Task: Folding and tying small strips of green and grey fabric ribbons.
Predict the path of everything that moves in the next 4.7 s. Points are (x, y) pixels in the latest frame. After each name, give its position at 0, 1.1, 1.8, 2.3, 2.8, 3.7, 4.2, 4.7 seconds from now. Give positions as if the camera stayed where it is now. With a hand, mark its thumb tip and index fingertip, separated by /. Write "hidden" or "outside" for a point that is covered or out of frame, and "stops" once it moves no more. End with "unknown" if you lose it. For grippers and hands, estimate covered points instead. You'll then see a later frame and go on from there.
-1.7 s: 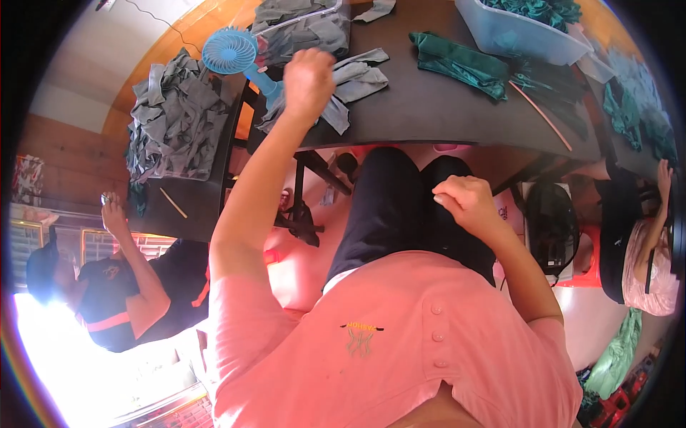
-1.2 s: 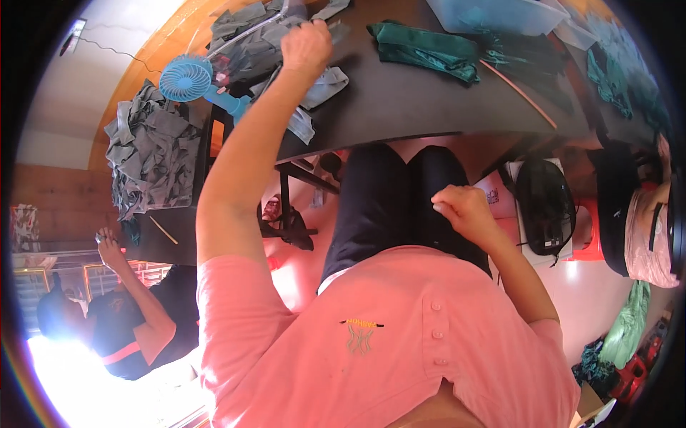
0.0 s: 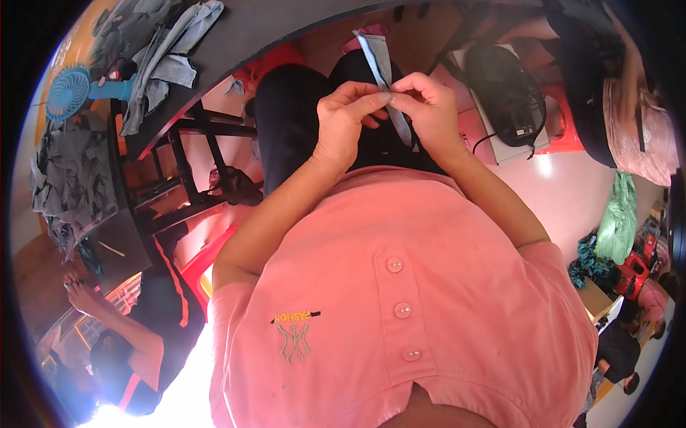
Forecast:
small grey fabric strip with green inside: (387, 89) (385, 98) (385, 109) (391, 105) (396, 108) (389, 99) (388, 113) (389, 111)
left hand: (378, 96)/(379, 93) (369, 99)/(375, 103) (378, 105)/(382, 109) (392, 104)/(387, 104) (399, 109)/(391, 108) (386, 92)/(389, 89) (388, 106)/(390, 97) (390, 108)/(393, 93)
right hand: (392, 95)/(390, 93) (389, 81)/(388, 82) (391, 104)/(384, 86) (398, 104)/(403, 87) (402, 105)/(406, 88) (402, 90)/(414, 75) (401, 106)/(411, 91) (401, 106)/(408, 93)

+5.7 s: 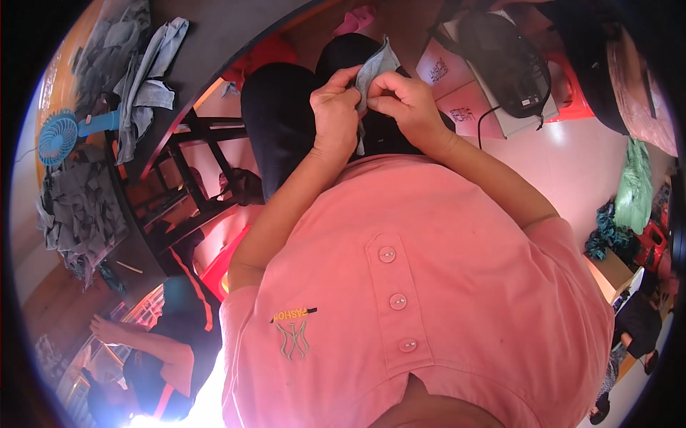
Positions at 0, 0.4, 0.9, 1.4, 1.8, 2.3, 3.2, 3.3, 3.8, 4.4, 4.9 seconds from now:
small grey fabric strip with green inside: (370, 81) (366, 94) (367, 101) (364, 105) (369, 107) (371, 105) (359, 101) (361, 99) (367, 117) (362, 97) (377, 106)
left hand: (358, 91)/(366, 73) (362, 100)/(366, 90) (366, 106)/(382, 90) (359, 104)/(365, 92) (367, 108)/(374, 93) (367, 105)/(374, 93) (355, 103)/(360, 91) (357, 102)/(361, 89) (363, 103)/(369, 94) (355, 90)/(353, 82) (368, 93)/(367, 90)
right hand: (374, 100)/(376, 96) (371, 91)/(376, 87) (378, 107)/(381, 107) (382, 93)/(380, 95) (382, 93)/(381, 96) (388, 91)/(382, 87) (376, 99)/(375, 88) (373, 101)/(368, 88) (381, 88)/(378, 74) (367, 87)/(368, 72) (379, 86)/(375, 74)

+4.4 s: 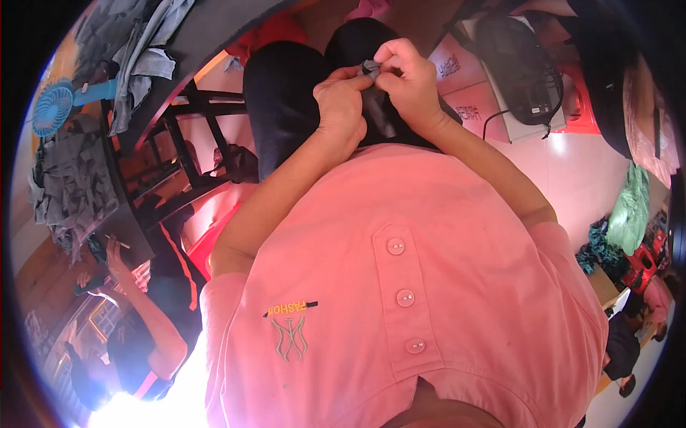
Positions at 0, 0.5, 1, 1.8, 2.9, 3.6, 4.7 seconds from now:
small grey fabric strip with green inside: (372, 83) (386, 94) (373, 86) (372, 106) (337, 113) (279, 42) (345, 40)
left hand: (365, 75)/(364, 67) (378, 80)/(377, 77) (366, 86)/(364, 99) (347, 97)/(367, 118) (347, 141)/(344, 139) (274, 62)/(314, 58) (303, 55)/(363, 47)
right hand: (379, 74)/(382, 58) (390, 74)/(388, 62) (384, 83)/(381, 73) (386, 112)/(384, 98) (346, 97)/(345, 91) (385, 89)/(345, 55) (355, 76)/(356, 68)

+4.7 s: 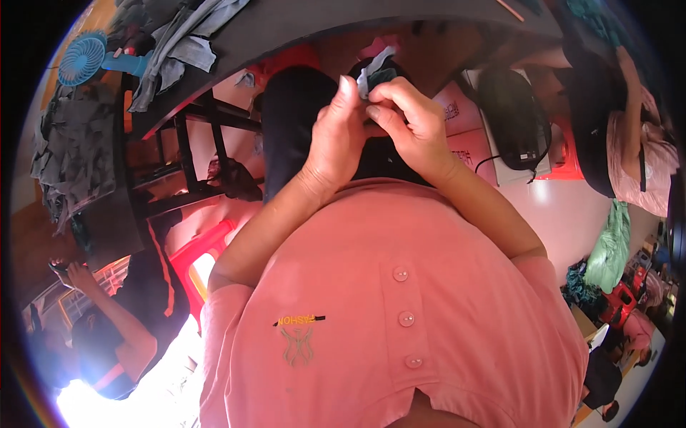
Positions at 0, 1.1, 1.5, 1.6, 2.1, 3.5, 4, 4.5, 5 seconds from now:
small grey fabric strip with green inside: (375, 75) (386, 96) (388, 102) (391, 103) (391, 105) (385, 124) (412, 166) (408, 133) (402, 135)
left hand: (339, 80)/(387, 84) (371, 98)/(394, 98) (376, 102)/(401, 106) (377, 100)/(402, 107) (368, 94)/(398, 109) (380, 119)/(393, 125) (394, 138)/(412, 161) (393, 117)/(412, 140) (390, 128)/(402, 144)
right hand: (377, 109)/(380, 101) (405, 105)/(408, 100) (412, 103)/(410, 100) (411, 104)/(409, 101) (418, 113)/(424, 106) (405, 130)/(397, 122) (423, 122)/(417, 120) (422, 140)/(421, 130) (420, 141)/(417, 137)

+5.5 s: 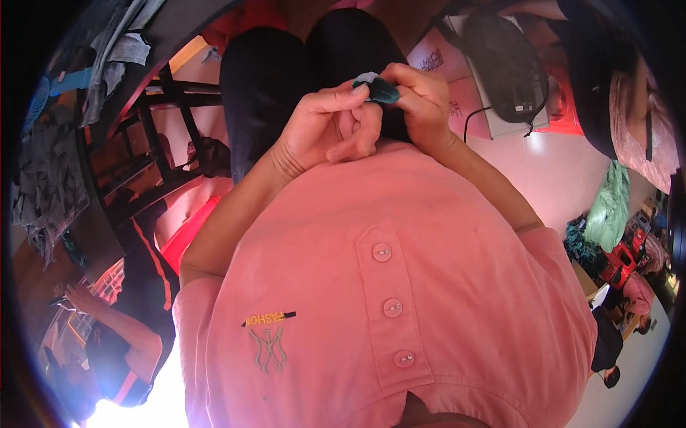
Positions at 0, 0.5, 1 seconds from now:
small grey fabric strip with green inside: (378, 89) (367, 79) (377, 83)
left hand: (359, 83)/(376, 110) (352, 75)/(366, 106) (350, 79)/(357, 78)
right hand: (389, 89)/(381, 90) (382, 84)/(385, 76) (408, 84)/(403, 85)

